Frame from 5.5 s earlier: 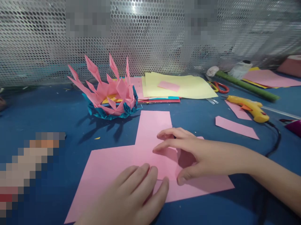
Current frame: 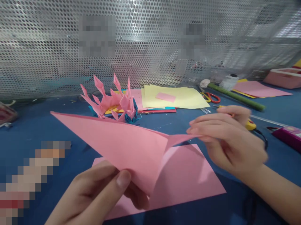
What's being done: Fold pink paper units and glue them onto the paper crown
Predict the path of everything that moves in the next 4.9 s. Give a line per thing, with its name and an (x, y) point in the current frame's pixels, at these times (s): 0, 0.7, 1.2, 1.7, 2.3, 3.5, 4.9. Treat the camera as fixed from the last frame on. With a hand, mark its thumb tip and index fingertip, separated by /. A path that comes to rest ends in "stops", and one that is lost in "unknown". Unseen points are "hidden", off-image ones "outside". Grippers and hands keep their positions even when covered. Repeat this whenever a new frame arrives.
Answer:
folded pink paper triangle: (129, 147) (135, 191) (143, 189) (145, 189) (142, 191) (143, 191) (145, 193)
pink rectangular paper strip: (179, 141) (195, 190) (186, 179) (189, 182) (199, 193) (202, 193) (203, 189)
right hand: (197, 132)/(191, 140) (170, 153)/(172, 162) (168, 150)/(165, 151) (170, 151)/(168, 154) (173, 158)/(171, 165) (174, 157)/(172, 164) (175, 156)/(175, 163)

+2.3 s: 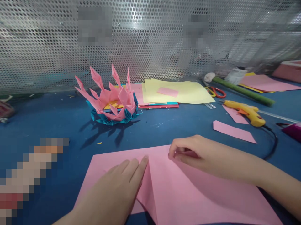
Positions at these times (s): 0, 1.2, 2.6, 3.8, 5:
folded pink paper triangle: (143, 189) (145, 189) (146, 191) (141, 176) (142, 172)
pink rectangular paper strip: (205, 194) (208, 193) (209, 189) (203, 176) (205, 175)
left hand: (122, 194)/(145, 164) (150, 208)/(148, 168) (151, 200)/(151, 174) (142, 188)/(153, 178) (139, 193)/(159, 185)
right hand: (176, 155)/(174, 162) (177, 155)/(175, 162) (178, 153)/(178, 160) (177, 144)/(169, 141) (181, 144)/(171, 141)

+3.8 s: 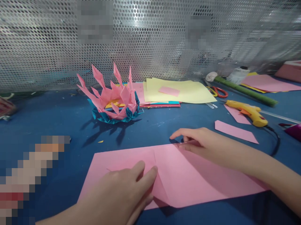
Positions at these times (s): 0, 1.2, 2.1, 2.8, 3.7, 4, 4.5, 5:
folded pink paper triangle: (142, 175) (143, 170) (143, 168) (142, 164) stops
pink rectangular paper strip: (205, 175) (207, 174) (207, 172) (207, 165) (209, 165) (208, 165) stops
left hand: (143, 186)/(154, 177) (141, 191)/(161, 184) (133, 195)/(161, 186) (133, 192)/(160, 186) (139, 199)/(165, 190) (140, 204)/(163, 192) (147, 209)/(168, 193) (149, 215)/(169, 192)
right hand: (179, 143)/(171, 141) (183, 143)/(173, 140) (184, 142)/(175, 140) (185, 139)/(174, 139) (185, 138)/(173, 137) (185, 138)/(173, 138) (186, 138)/(173, 138) (188, 137)/(174, 138)

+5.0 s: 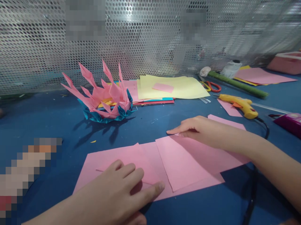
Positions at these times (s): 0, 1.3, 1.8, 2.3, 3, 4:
folded pink paper triangle: (136, 162) (134, 146) (142, 170) (140, 162) (146, 158) (145, 161)
pink rectangular paper strip: (200, 156) (190, 151) (190, 136) stops
left hand: (143, 210)/(162, 187) (110, 160)/(134, 151) unknown
right hand: (181, 132)/(167, 134) (179, 126)/(167, 126) (156, 179)/(166, 176) (162, 157)/(171, 168) (163, 137)/(163, 144) (165, 159)/(152, 156)

